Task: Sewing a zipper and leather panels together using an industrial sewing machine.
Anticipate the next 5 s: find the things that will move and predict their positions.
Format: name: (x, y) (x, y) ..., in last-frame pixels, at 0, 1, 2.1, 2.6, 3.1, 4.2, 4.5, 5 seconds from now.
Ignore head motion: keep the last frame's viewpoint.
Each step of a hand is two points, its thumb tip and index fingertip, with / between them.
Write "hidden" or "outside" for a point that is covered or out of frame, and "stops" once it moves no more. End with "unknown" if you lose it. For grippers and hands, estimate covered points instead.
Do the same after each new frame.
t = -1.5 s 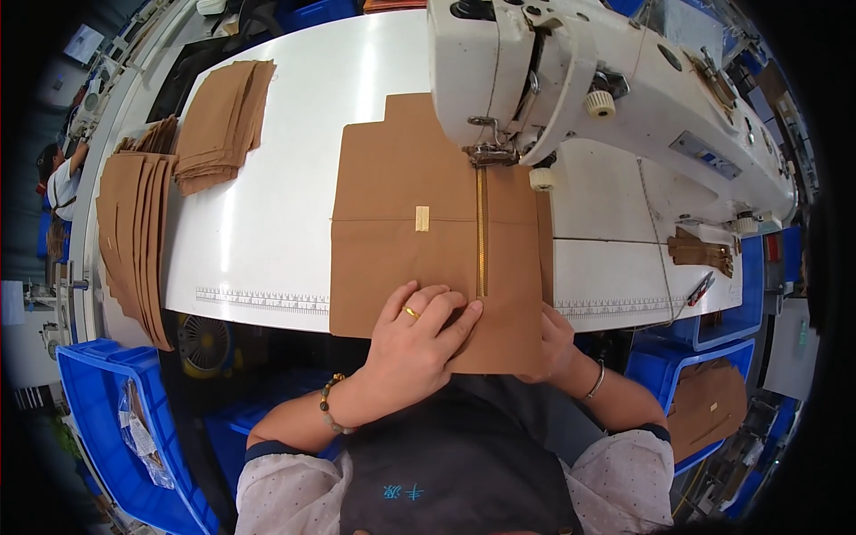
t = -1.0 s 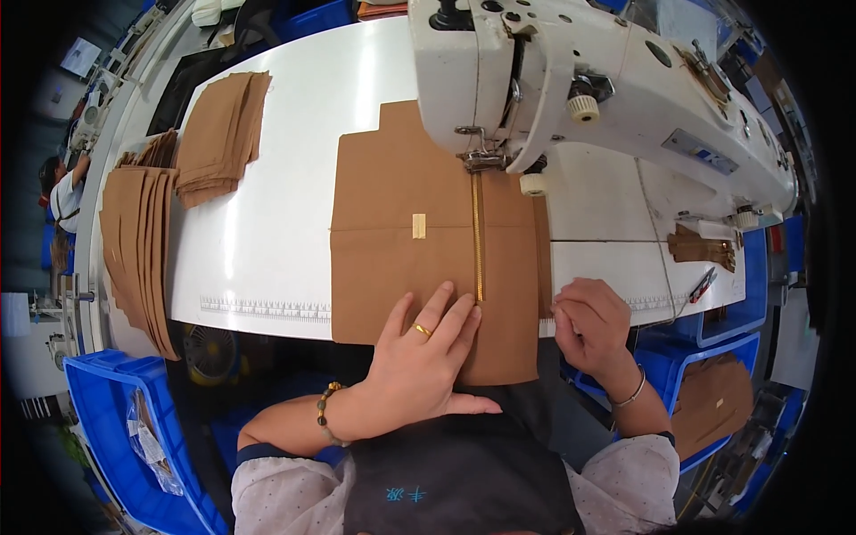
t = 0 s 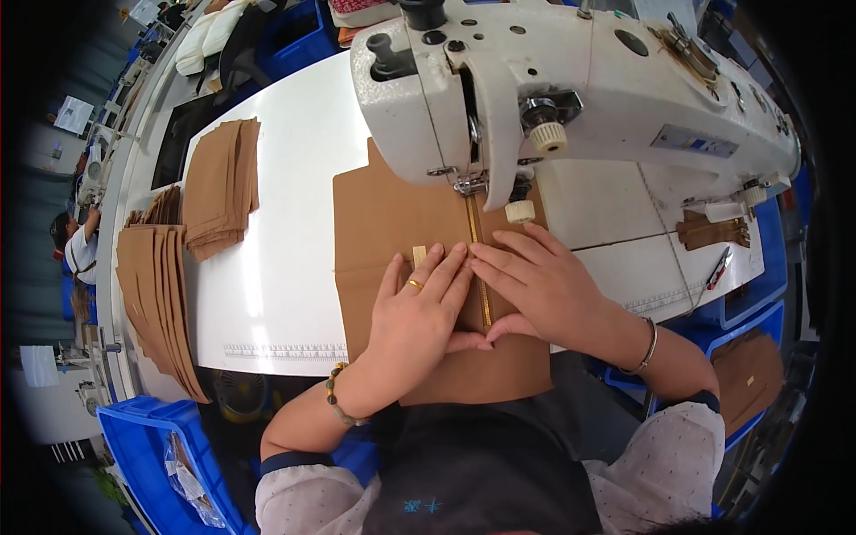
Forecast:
brown leather panel with gold zipper: (441, 267) (439, 253) (430, 209) (414, 178) (418, 172) (415, 163) stops
left hand: (484, 344)/(464, 262) (484, 324)/(467, 244) (474, 272)/(465, 225) (476, 269)/(463, 223) (478, 269)/(463, 219) (482, 263)/(465, 211) (481, 260)/(464, 208) (481, 256)/(464, 208)
right hand: (494, 334)/(484, 272) (508, 324)/(493, 268) (494, 276)/(484, 237) (494, 260)/(480, 223) (502, 254)/(489, 221) (501, 247)/(489, 212) (499, 242)/(487, 208) (496, 238)/(485, 205)

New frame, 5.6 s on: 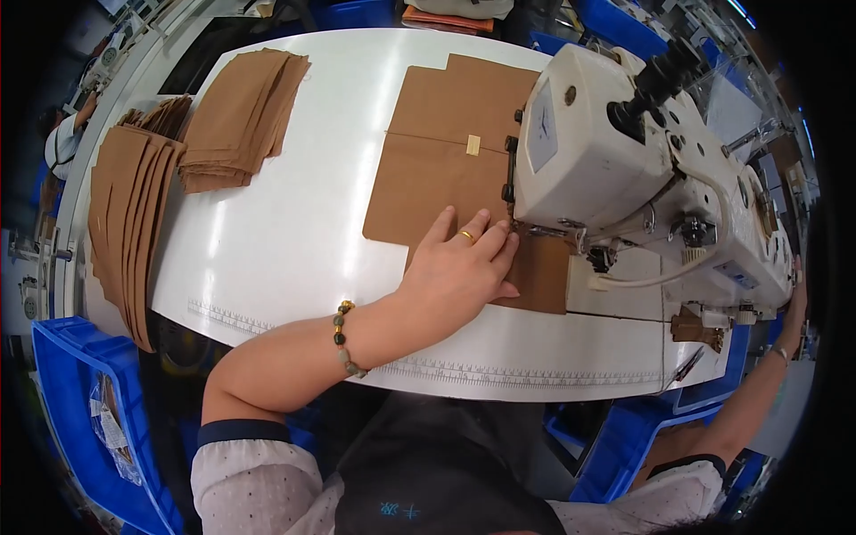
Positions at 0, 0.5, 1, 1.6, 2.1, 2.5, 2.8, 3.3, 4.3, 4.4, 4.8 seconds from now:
brown leather panel with gold zipper: (477, 171) (477, 174) (479, 172) (473, 179) (553, 250) (571, 257) (567, 263) (568, 266) (579, 270) (575, 269) (566, 256)
left hand: (505, 290)/(510, 236) (508, 290)/(512, 237) (511, 291)/(514, 237) (552, 320)/(551, 273) (455, 308)/(479, 278) (492, 301)/(504, 269) (525, 302)/(539, 259) (509, 274)/(540, 246) (509, 285)/(523, 257) (501, 281)/(515, 255) (477, 275)/(506, 253)
right hand: (804, 269)/(799, 264) (799, 288)/(790, 278) (799, 286)/(791, 279) (772, 308)/(765, 291) (797, 263)/(788, 259) (772, 307)/(769, 296) (794, 286)/(783, 277) (793, 301)/(789, 297) (625, 391)/(640, 359) (609, 408)/(628, 371) (552, 292)/(550, 263)

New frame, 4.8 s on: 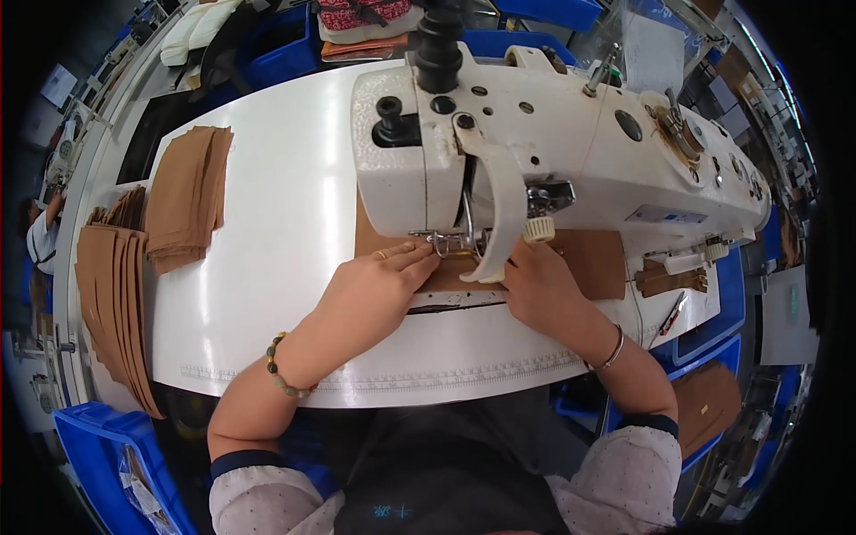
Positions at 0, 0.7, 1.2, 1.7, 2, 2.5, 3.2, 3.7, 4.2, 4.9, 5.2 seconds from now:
brown leather panel with gold zipper: (495, 249) (463, 230) (454, 226) (448, 229) (444, 232) (449, 230) (454, 222) (453, 223) (459, 229) (461, 219) (461, 219)
left hand: (411, 290)/(433, 263) (400, 329)/(399, 298) (427, 191)/(431, 168) (424, 192)/(424, 179) (427, 195)/(425, 179) (424, 200)/(428, 189) (428, 295)/(434, 255) (436, 289)/(433, 246) (447, 290)/(440, 248) stops
right hand: (493, 286)/(482, 259) (480, 274)/(460, 254) (479, 267)/(469, 248) (468, 272)/(469, 260) (454, 305)/(463, 262) (452, 321)/(445, 260) (457, 311)/(456, 252) (462, 298)/(460, 239) (788, 163)/(784, 161) (780, 193)/(769, 191) (774, 216)/(762, 206)

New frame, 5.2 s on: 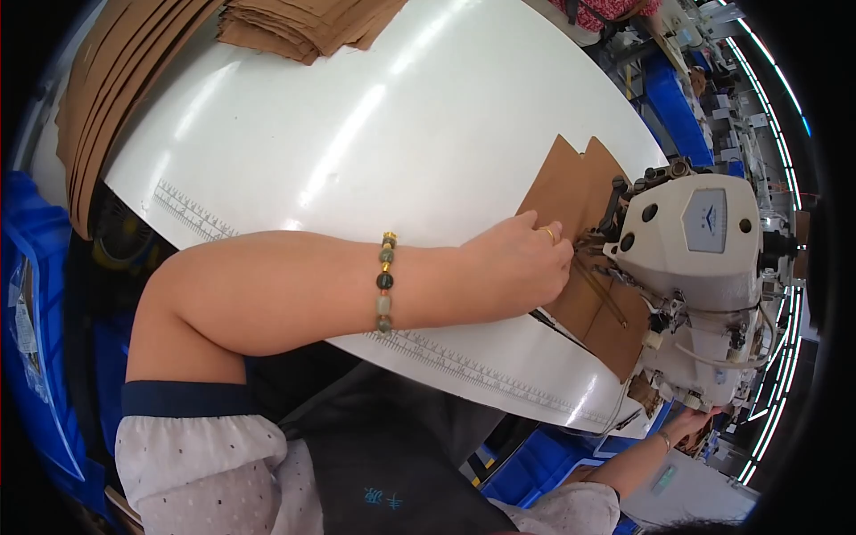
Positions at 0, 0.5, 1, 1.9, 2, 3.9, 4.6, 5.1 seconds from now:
brown leather panel with gold zipper: (593, 251) (576, 261) (591, 274) (597, 292) (597, 292) (583, 277) (578, 289) (568, 280)
left hand: (540, 296)/(548, 261) (532, 293)/(554, 258) (525, 294)/(547, 259) (521, 283)/(524, 257) (521, 282)/(523, 257) (528, 281)/(548, 247) (517, 271)/(536, 248) (513, 266)/(540, 243)
right hand: (719, 408)/(714, 394) (628, 370)/(635, 359) (591, 314)/(605, 305) (539, 291)/(558, 269) (539, 290)/(559, 268) (723, 396)/(721, 386) (707, 402)/(707, 396) (704, 407)/(704, 392)

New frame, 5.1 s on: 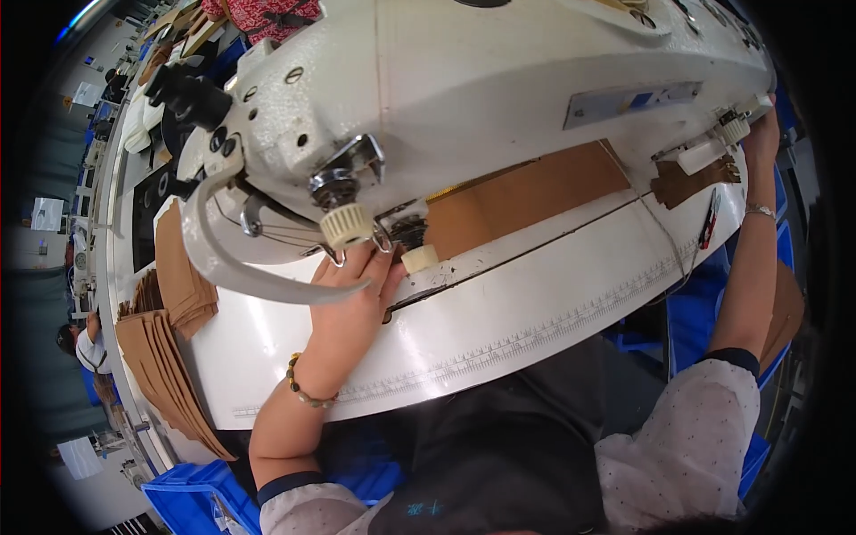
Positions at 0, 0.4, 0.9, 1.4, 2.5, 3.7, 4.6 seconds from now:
brown leather panel with gold zipper: (461, 214) (468, 193) (500, 300) (478, 317) (489, 312) (488, 304) (470, 273)
left hand: (402, 268)/(394, 235) (481, 260)/(472, 217) (458, 327)/(449, 303) (403, 294)/(390, 249) (435, 310)/(413, 258) (433, 300)/(409, 251) (379, 337)/(370, 310)
right hand: (770, 95)/(755, 81) (780, 165)/(766, 128) (472, 275)/(462, 251) (448, 311)/(433, 265) (459, 305)/(454, 264) (452, 295)/(445, 255) (501, 397)/(470, 371)

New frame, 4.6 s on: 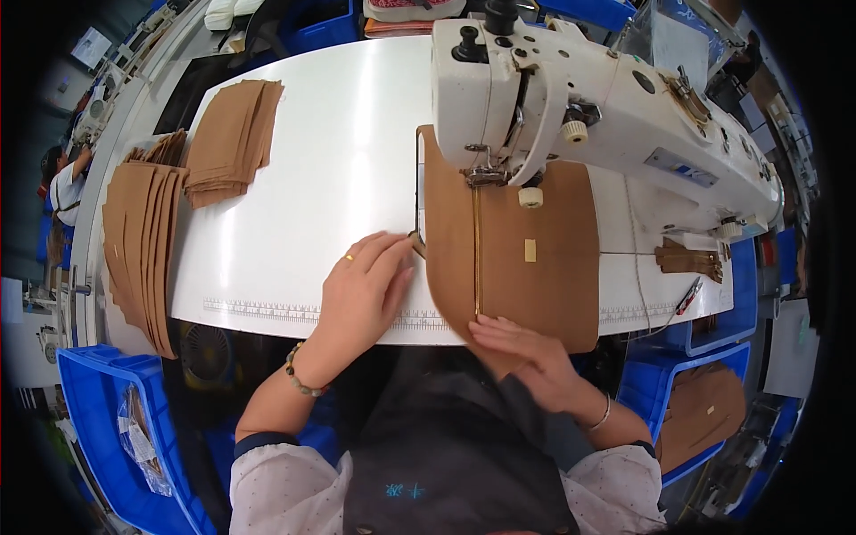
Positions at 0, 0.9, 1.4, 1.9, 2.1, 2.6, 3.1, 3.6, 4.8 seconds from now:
brown leather panel with gold zipper: (511, 251) (511, 247) (533, 240) (530, 243) (521, 252) (508, 265) (507, 265) (505, 265) (510, 244)
left hand: (407, 277)/(413, 248) (454, 346)/(458, 335) (477, 347)/(466, 348) (479, 354)/(472, 352) (465, 362)/(465, 352) (430, 370)/(430, 366) (459, 332)/(458, 263) (458, 338)/(459, 257) (467, 295)/(462, 220)
right hand: (496, 367)/(477, 335) (529, 356)/(490, 334) (594, 300)/(579, 292) (566, 309)/(567, 291) (624, 273)/(623, 263) (492, 357)/(474, 324) (481, 356)/(476, 322) (477, 337)/(484, 262) (481, 296)/(484, 227)

